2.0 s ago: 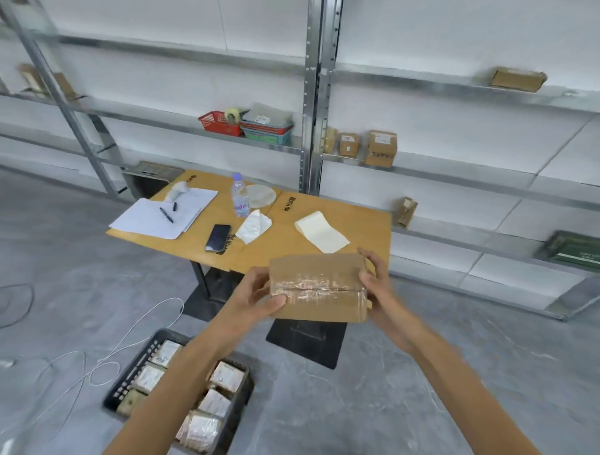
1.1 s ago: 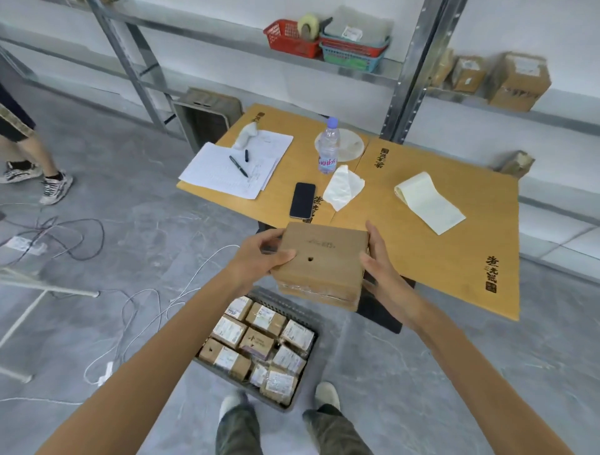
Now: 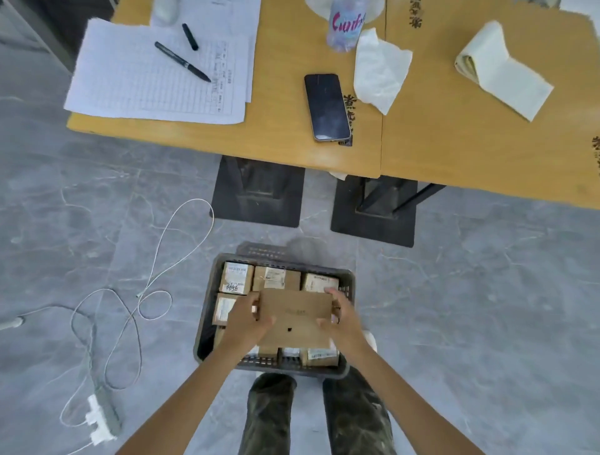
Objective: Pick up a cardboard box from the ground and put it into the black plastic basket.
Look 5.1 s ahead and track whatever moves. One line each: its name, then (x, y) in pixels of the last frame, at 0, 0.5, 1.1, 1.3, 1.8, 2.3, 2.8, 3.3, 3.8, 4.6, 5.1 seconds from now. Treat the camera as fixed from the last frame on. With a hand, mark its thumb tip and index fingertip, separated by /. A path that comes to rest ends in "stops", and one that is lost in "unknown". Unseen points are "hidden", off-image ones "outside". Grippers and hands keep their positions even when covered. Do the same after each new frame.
small brown cardboard box with a black dot: (295, 318) (319, 311) (328, 309) (327, 311) (325, 311) (310, 313) (296, 322) (281, 323) (291, 338) (307, 307) (325, 312)
left hand: (275, 315)/(267, 295) (301, 315)/(300, 293) (312, 319)/(311, 292) (312, 320)/(313, 301) (316, 323)/(316, 306) (303, 328)/(297, 313) (281, 340)/(284, 327) (270, 332)/(267, 328) (277, 350)/(279, 323) (291, 315)/(286, 297) (302, 335)/(307, 315)
right hand: (316, 321)/(324, 290) (338, 314)/(334, 292) (341, 324)/(331, 299) (338, 325)/(339, 303) (341, 319)/(344, 307) (324, 328)/(326, 313) (317, 327)/(314, 311) (299, 317)/(284, 299) (315, 341)/(299, 316) (331, 328)/(330, 324) (344, 329)/(338, 313)

